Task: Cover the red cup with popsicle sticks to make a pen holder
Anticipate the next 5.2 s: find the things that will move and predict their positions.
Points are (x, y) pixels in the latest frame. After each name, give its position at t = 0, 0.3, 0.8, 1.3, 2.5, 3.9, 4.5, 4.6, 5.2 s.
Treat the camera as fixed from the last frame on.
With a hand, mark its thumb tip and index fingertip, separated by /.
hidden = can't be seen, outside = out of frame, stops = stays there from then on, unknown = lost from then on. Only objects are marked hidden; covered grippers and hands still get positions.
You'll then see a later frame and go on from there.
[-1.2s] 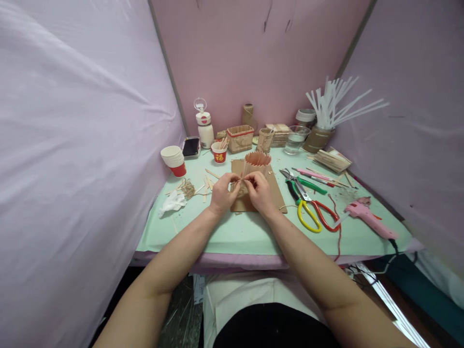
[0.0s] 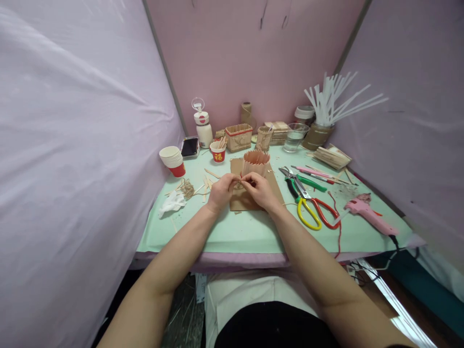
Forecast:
left hand: (236, 181)/(240, 182) (236, 182)/(240, 183) (235, 183)/(238, 182) (236, 185)/(239, 184) (235, 186)/(238, 187) (236, 179)/(227, 178) (241, 184)/(232, 181) stops

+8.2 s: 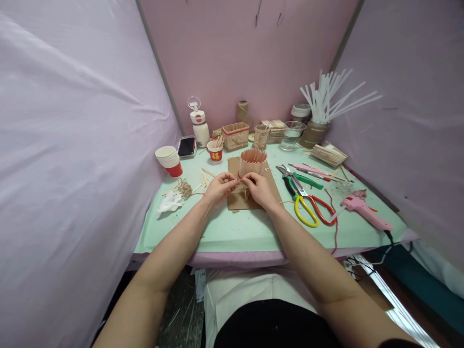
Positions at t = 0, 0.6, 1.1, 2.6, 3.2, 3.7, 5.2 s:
left hand: (240, 181)/(234, 179) (238, 179)/(236, 176) (240, 182)/(237, 177) (238, 182)/(239, 181) (240, 184)/(243, 183) (240, 182)/(242, 183) (237, 181)/(237, 183)

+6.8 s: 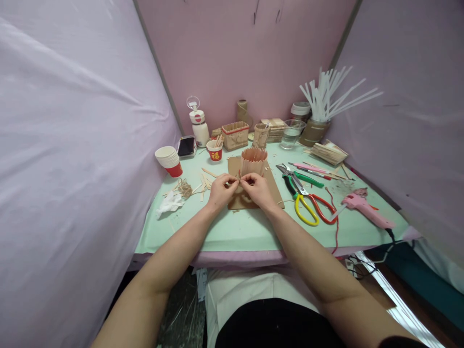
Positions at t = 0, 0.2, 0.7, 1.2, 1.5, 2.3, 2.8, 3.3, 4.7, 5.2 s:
looped jute twine: (239, 184) (237, 182) (237, 181) (236, 182) (229, 184) (229, 185) (211, 133) (232, 176) (241, 180) (242, 180)
left hand: (238, 182)/(239, 183) (236, 181)/(236, 183) (237, 179)/(237, 180) (237, 179)/(236, 180) (232, 176)/(232, 178) (223, 177)/(222, 180) (204, 125)/(206, 127) (232, 163)/(232, 165) (241, 181)/(240, 178) (243, 181)/(240, 178)
right hand: (242, 180)/(241, 182) (241, 181)/(240, 182) (239, 178)/(241, 181) (238, 180)/(239, 184) (237, 182)/(236, 172) (229, 191)/(225, 187) (239, 185)/(238, 189) (249, 180)/(242, 176) (244, 175)/(244, 179) (244, 173)/(244, 176)

